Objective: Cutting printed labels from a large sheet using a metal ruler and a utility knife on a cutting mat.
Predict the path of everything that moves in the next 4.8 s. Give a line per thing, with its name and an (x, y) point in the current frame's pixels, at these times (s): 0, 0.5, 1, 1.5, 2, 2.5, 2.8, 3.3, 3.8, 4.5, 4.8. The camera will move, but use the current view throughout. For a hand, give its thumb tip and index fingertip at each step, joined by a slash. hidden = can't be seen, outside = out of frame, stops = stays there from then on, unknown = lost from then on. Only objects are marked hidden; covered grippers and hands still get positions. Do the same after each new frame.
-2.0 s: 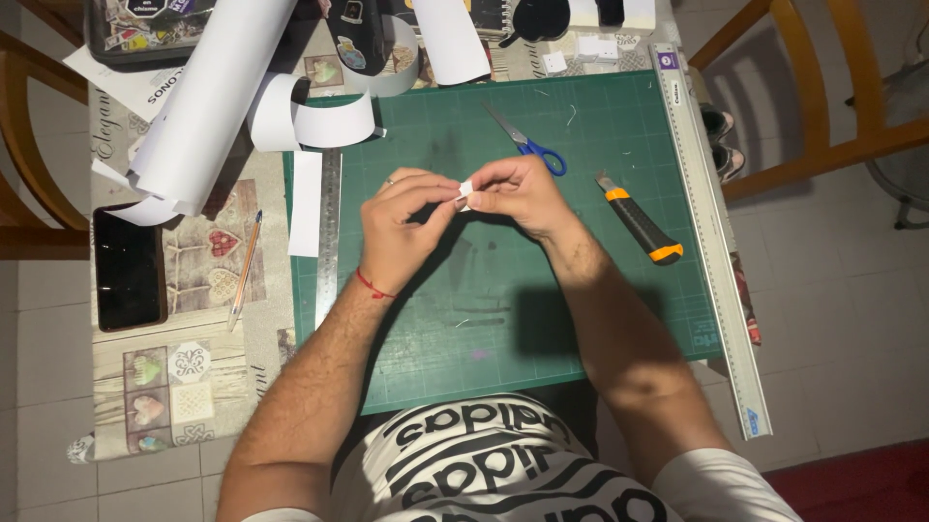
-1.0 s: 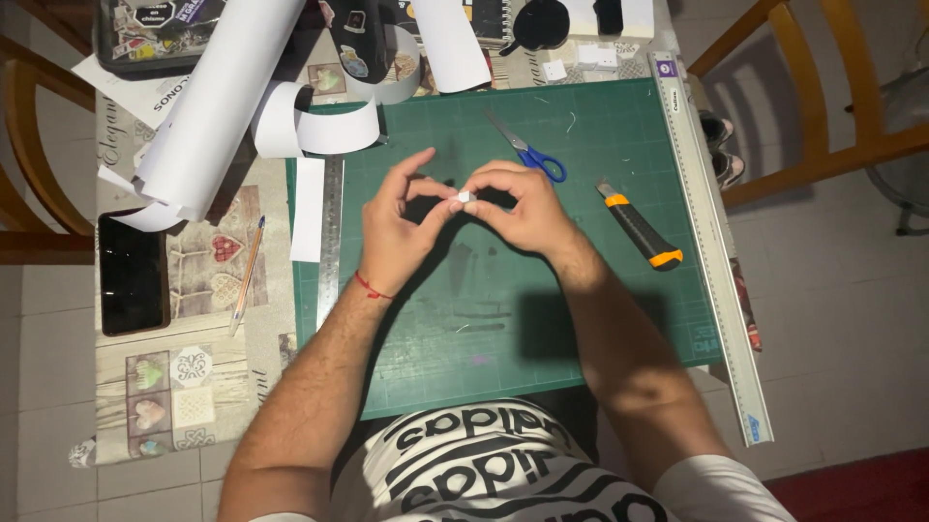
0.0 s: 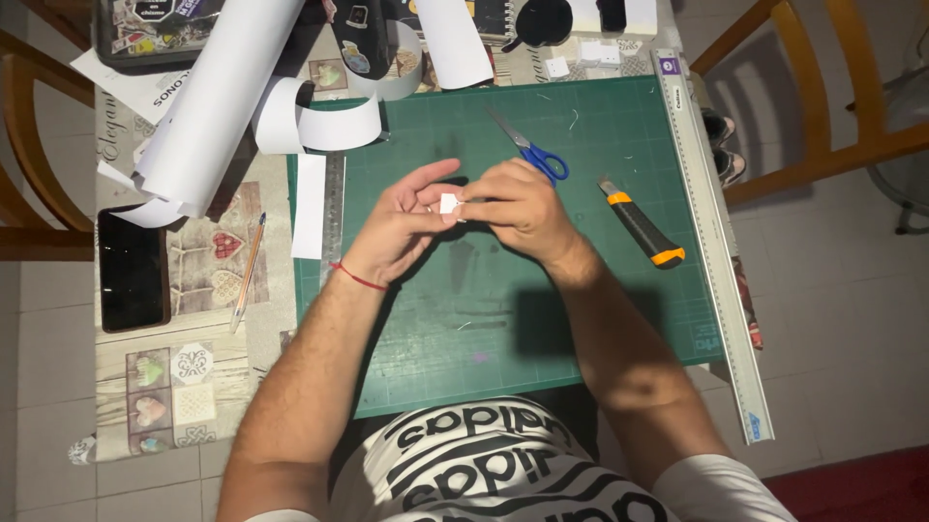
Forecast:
small white paper cube: (450, 204) (454, 186) (456, 188) (458, 194) (452, 183) (456, 180) (476, 169) (566, 67) (556, 54) hidden hidden
left hand: (455, 223)/(455, 166) (446, 193)/(436, 160) (449, 191)/(436, 158) (454, 196)/(445, 163) (446, 186)/(434, 156) (451, 190)/(443, 162) (460, 204)/(455, 173) (454, 207)/(463, 192) stops
right hand: (467, 203)/(457, 216) (474, 190)/(463, 176) (460, 193)/(461, 163) (457, 198)/(461, 180) (457, 187)/(460, 165) (453, 204)/(462, 172) (473, 191)/(483, 154) (567, 80)/(556, 51) (554, 78)/(545, 47) (538, 71)/(527, 52) (486, 60)/(490, 32)

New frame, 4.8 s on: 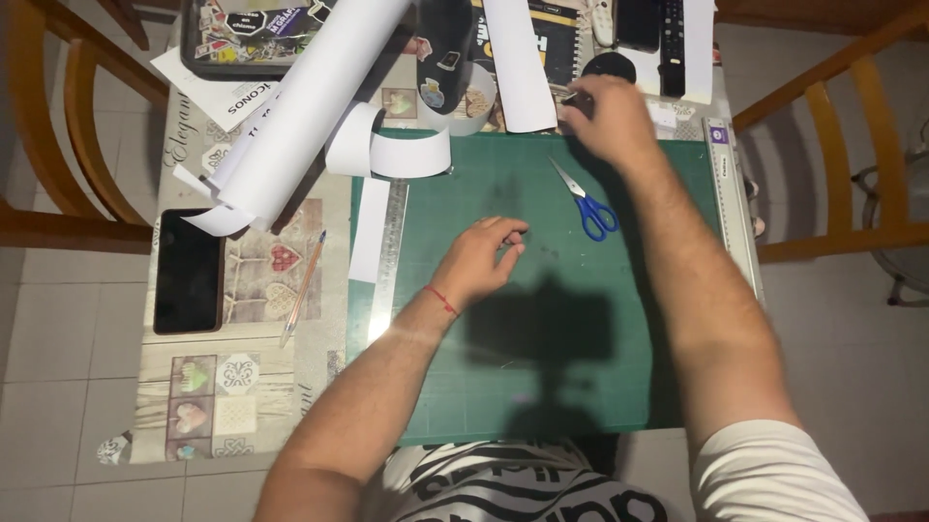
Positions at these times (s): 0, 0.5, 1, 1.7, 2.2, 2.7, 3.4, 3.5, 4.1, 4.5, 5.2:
rolled sheet of printed labels: (314, 104) (314, 104) (314, 104) outside (543, 260) (553, 362) (555, 380) (558, 387) (557, 397) (557, 358) (546, 353)
left hand: (517, 248)/(526, 230) (516, 246)/(527, 233) (462, 198)/(458, 179) (274, 129)/(223, 97) (401, 364)/(396, 308) (473, 362)/(483, 339) (551, 403)/(502, 354) (554, 405)/(504, 354) (519, 399)/(500, 348) (506, 389)/(505, 289) (508, 354)/(523, 303)
right hand: (562, 112)/(569, 87) (563, 102)/(586, 79) (621, 321)/(633, 301) (620, 364)/(633, 349) (657, 376)/(666, 364) (574, 394)/(593, 362) (570, 400)/(582, 365) (568, 413)/(582, 378) (600, 436)/(591, 431) (604, 451)/(588, 433) (564, 487)/(543, 471)

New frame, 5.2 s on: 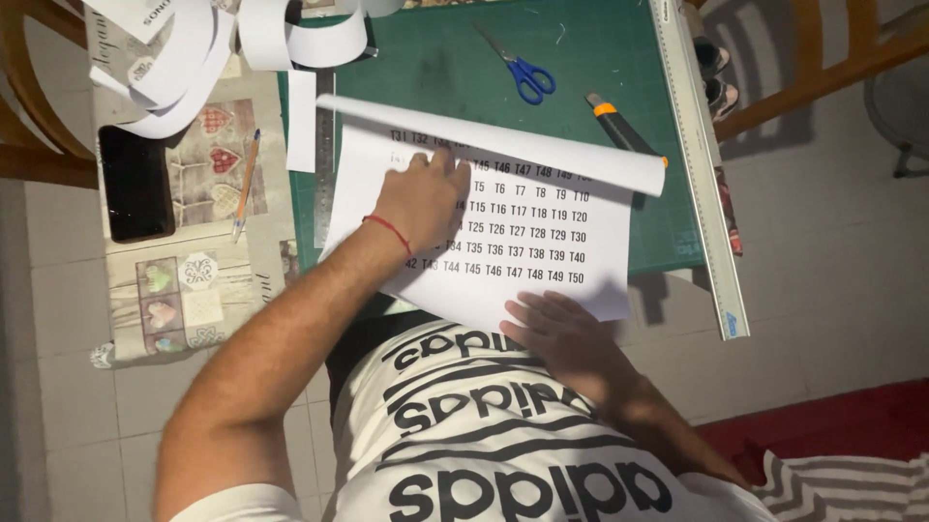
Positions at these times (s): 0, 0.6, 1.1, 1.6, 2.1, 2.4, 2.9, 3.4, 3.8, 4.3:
small white paper cube: outside outside outside outside outside outside outside outside outside (527, 188)
rolled sheet of printed labels: (486, 210) (485, 222) (478, 222) (478, 209) (479, 203) (484, 186) (470, 148) (458, 126) (439, 106) (435, 109)
left hand: (455, 221)/(463, 171) (460, 307)/(453, 199) (461, 317)/(449, 208) (417, 298)/(398, 186) (429, 278)/(403, 190) (475, 327)/(484, 230) (439, 169)/(451, 127) (429, 124)/(437, 96) (403, 118)/(405, 72) (444, 232)/(427, 187)
right hand: (527, 342)/(505, 329) (568, 250)/(571, 185) (532, 225)/(552, 139) (533, 226)/(549, 140) (540, 217)/(550, 144) (579, 132)/(577, 112) outside outside (589, 15)/outside (520, 204)/(523, 178)

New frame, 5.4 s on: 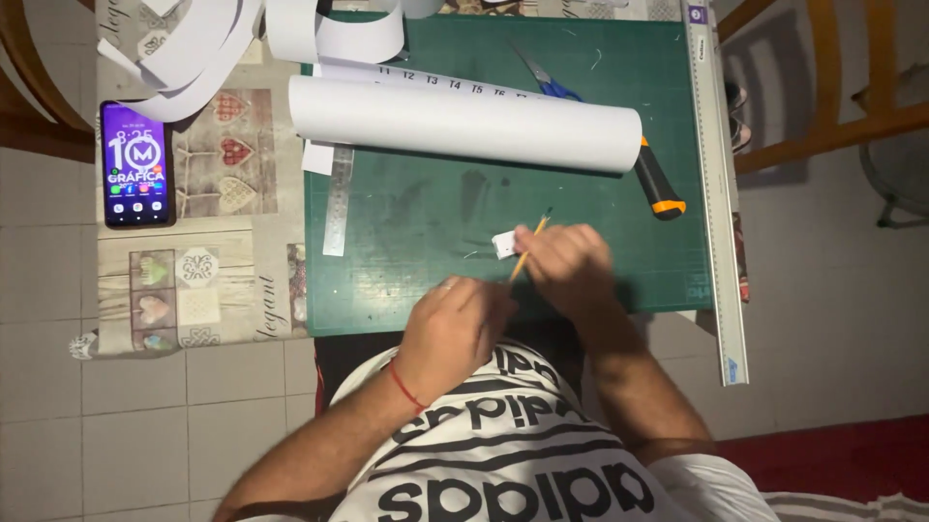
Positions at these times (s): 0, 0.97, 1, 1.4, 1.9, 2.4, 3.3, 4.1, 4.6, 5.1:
orange ballpoint pen: (528, 246) (569, 221) stops
left hand: (500, 304)/(498, 300) (505, 262)/(502, 237) stops

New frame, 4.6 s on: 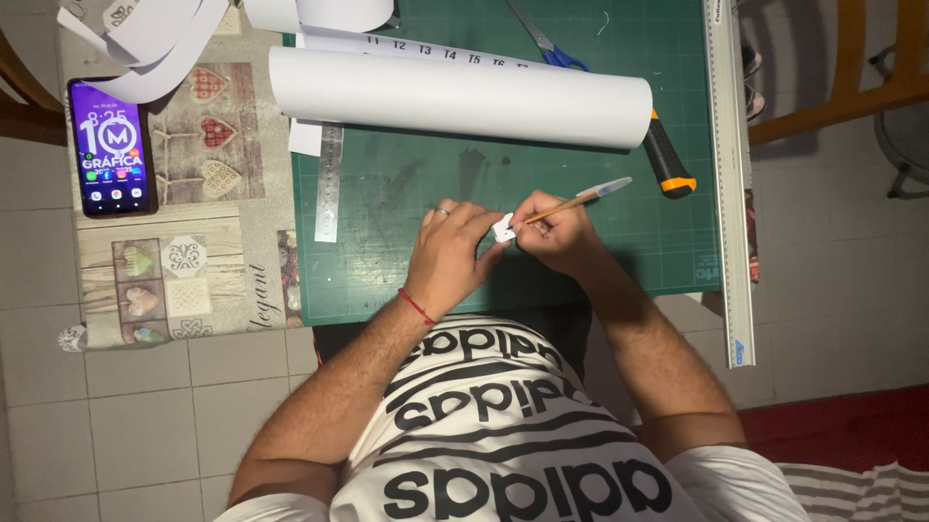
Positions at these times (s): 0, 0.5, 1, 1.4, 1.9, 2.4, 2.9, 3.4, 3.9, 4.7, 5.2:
small white paper cube: (504, 228) (503, 228) (504, 226) (612, 143) outside outside outside outside hidden hidden hidden
small white paper cube: hidden hidden hidden outside outside outside (616, 77) (497, 239) (500, 235) (494, 236) (491, 238)
orange ballpoint pen: (572, 203) (570, 203) (551, 261) (671, 185) outside outside (668, 143) (542, 256) (580, 238) (570, 212) (568, 213)
left hand: (503, 243)/(502, 221) (504, 245)/(502, 221) (502, 244)/(492, 207) (494, 250)/(489, 202) (500, 245)/(494, 212) (501, 244)/(498, 211) (491, 251)/(493, 208) (489, 258)/(490, 192) (502, 253)/(498, 221) (500, 253)/(496, 230) (502, 253)/(493, 231)
right hand: (517, 227)/(516, 226) (514, 226)/(513, 223) (501, 238)/(510, 224) (605, 155)/(646, 152) outside outside (608, 98)/(649, 79) (504, 249)/(505, 236) (524, 226)/(515, 211) (510, 236)/(509, 228) (507, 233)/(510, 229)

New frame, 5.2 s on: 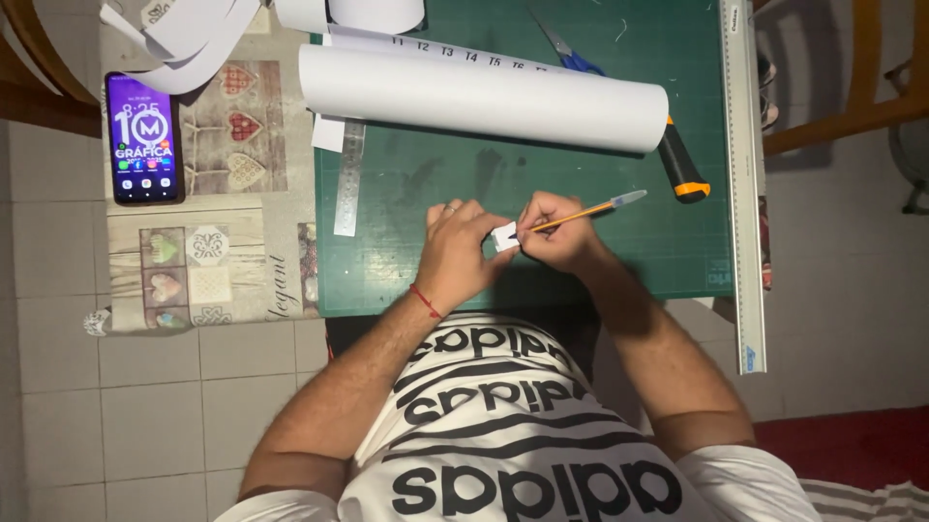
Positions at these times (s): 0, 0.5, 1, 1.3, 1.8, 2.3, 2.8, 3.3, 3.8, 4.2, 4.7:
small white paper cube: (505, 236) (506, 238) (504, 237) (505, 238) (505, 238) (504, 237) (503, 238) (504, 237) (510, 235) (527, 244) outside
orange ballpoint pen: (581, 215) (575, 221) (573, 225) (574, 224) (576, 225) (576, 226) (575, 227) (577, 225) (575, 257) (587, 269) (743, 61)
left hand: (515, 252)/(507, 230) (513, 253)/(509, 231) (511, 254)/(509, 230) (511, 254)/(509, 230) (511, 254)/(509, 229) (510, 254)/(510, 229) (511, 253)/(509, 228) (511, 254)/(509, 232) (509, 256)/(501, 197) (521, 276)/(516, 205) (524, 254)/(519, 212)
right hand: (520, 233)/(523, 229) (515, 235)/(521, 231) (512, 237)/(518, 236) (513, 237)/(520, 236) (513, 234)/(521, 235) (513, 237)/(521, 238) (512, 235)/(520, 237) (513, 235)/(523, 235) (517, 251)/(528, 229) (530, 260)/(538, 248) (694, 23)/(725, 4)

